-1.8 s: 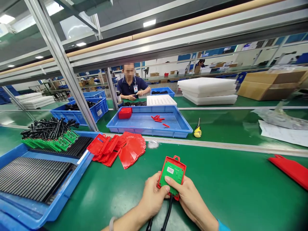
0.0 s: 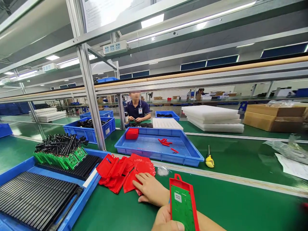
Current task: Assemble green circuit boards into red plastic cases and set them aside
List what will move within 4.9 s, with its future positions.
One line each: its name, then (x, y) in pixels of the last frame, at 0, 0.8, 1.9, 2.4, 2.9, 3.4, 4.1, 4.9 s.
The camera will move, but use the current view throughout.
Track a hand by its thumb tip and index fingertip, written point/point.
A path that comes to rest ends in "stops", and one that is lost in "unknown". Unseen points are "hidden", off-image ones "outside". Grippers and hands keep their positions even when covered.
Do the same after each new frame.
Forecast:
red plastic case with hanging loop: (183, 207) (184, 208) (184, 211) (187, 213) (197, 223) outside (190, 230) outside
flat red plastic lid: (142, 172) (138, 178) (186, 211) (186, 212) (197, 222) outside outside outside
left hand: (184, 227)/(191, 215) (183, 230)/(188, 212) (173, 201)/(187, 212) (185, 212)/(191, 215) (194, 228)/(199, 225) outside outside (191, 229)/(186, 224)
right hand: (137, 200)/(135, 184) (131, 188)/(129, 189) (194, 210)/(188, 194) (194, 206)/(189, 197) (200, 205)/(190, 208) (187, 214)/outside (200, 228)/outside outside

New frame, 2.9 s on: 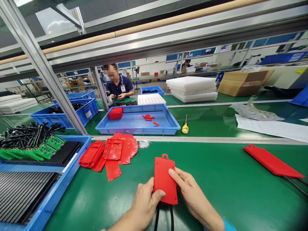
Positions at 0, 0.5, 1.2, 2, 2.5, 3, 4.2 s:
red plastic case with hanging loop: (166, 182) (167, 200) (159, 190) (160, 194) (166, 198) (163, 197) (156, 181)
flat red plastic lid: (166, 181) (165, 196) (158, 193) (156, 195) (160, 201) (156, 199) hidden
left hand: (163, 186)/(168, 182) (168, 208)/(169, 197) (165, 193)/(160, 189) (158, 189)/(156, 186) (168, 196)/(162, 192) (160, 193)/(155, 191) (162, 206)/(171, 214)
right hand: (168, 168)/(161, 171) (158, 177)/(156, 196) (166, 188)/(165, 192) (159, 197)/(162, 190) (166, 188)/(167, 191) (169, 198)/(162, 182) (166, 184)/(154, 182)

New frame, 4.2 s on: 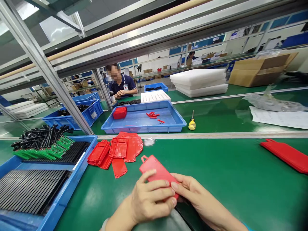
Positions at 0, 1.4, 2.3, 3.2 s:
red plastic case with hanging loop: (159, 178) (289, 156) outside outside
left hand: (168, 204)/(178, 212) (161, 172)/(161, 168) stops
right hand: (171, 181)/(159, 179) (261, 158)/(263, 148) (286, 155)/(297, 150) (196, 155)/(194, 144)

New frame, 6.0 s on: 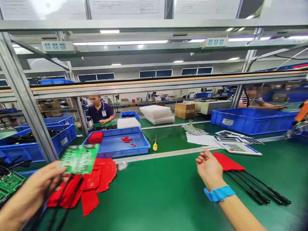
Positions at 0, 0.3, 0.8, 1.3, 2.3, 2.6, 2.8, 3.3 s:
green circuit board with two black cables: hidden (134, 183) (134, 190) (133, 191) (123, 183) (124, 184) (121, 186) (121, 185)
green circuit board with two black cables: hidden (122, 190) (121, 194) (122, 195) (112, 189) stops
right hand: (195, 144)/(191, 145) (142, 166)/(137, 167) (137, 179)/(134, 178) (137, 181)/(135, 182) (122, 160)/(126, 162) (117, 172)/(117, 175) (116, 177)/(114, 180) (117, 177)/(116, 180)

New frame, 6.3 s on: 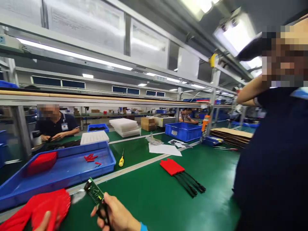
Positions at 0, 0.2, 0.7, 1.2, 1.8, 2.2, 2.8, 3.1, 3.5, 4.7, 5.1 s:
green circuit board with two black cables: (95, 192) (92, 204) outside outside outside outside outside outside outside outside outside
right hand: (109, 186)/(91, 209) (97, 206)/(93, 196) outside outside outside outside outside outside outside outside outside

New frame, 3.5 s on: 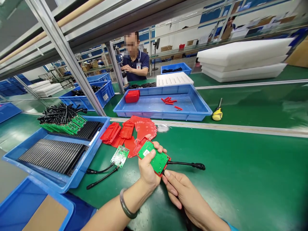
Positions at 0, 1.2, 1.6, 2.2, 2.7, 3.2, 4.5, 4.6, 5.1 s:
green circuit board with two black cables: (154, 157) (153, 157) (156, 156) (169, 152) (164, 151) (172, 155) (180, 166) (181, 166) (177, 162)
red plastic case with hanging loop: (153, 157) (152, 156) (155, 155) (169, 151) (164, 150) (172, 153) (180, 164) (181, 164) (178, 161)
left hand: (156, 150)/(151, 141) (156, 150)/(150, 137) (161, 151)/(156, 134) (176, 158)/(173, 151) (172, 159)/(170, 155) (177, 163)/(175, 155) (189, 174)/(185, 166) (189, 175)/(185, 166) (183, 171)/(183, 161)
right hand: (163, 168)/(163, 184) (169, 165)/(170, 179) (168, 166)/(166, 169) (174, 160)/(175, 164) (172, 167)/(173, 161) (172, 164)/(176, 167) (179, 163)/(172, 158) (179, 163)/(173, 158) (181, 148)/(165, 150)

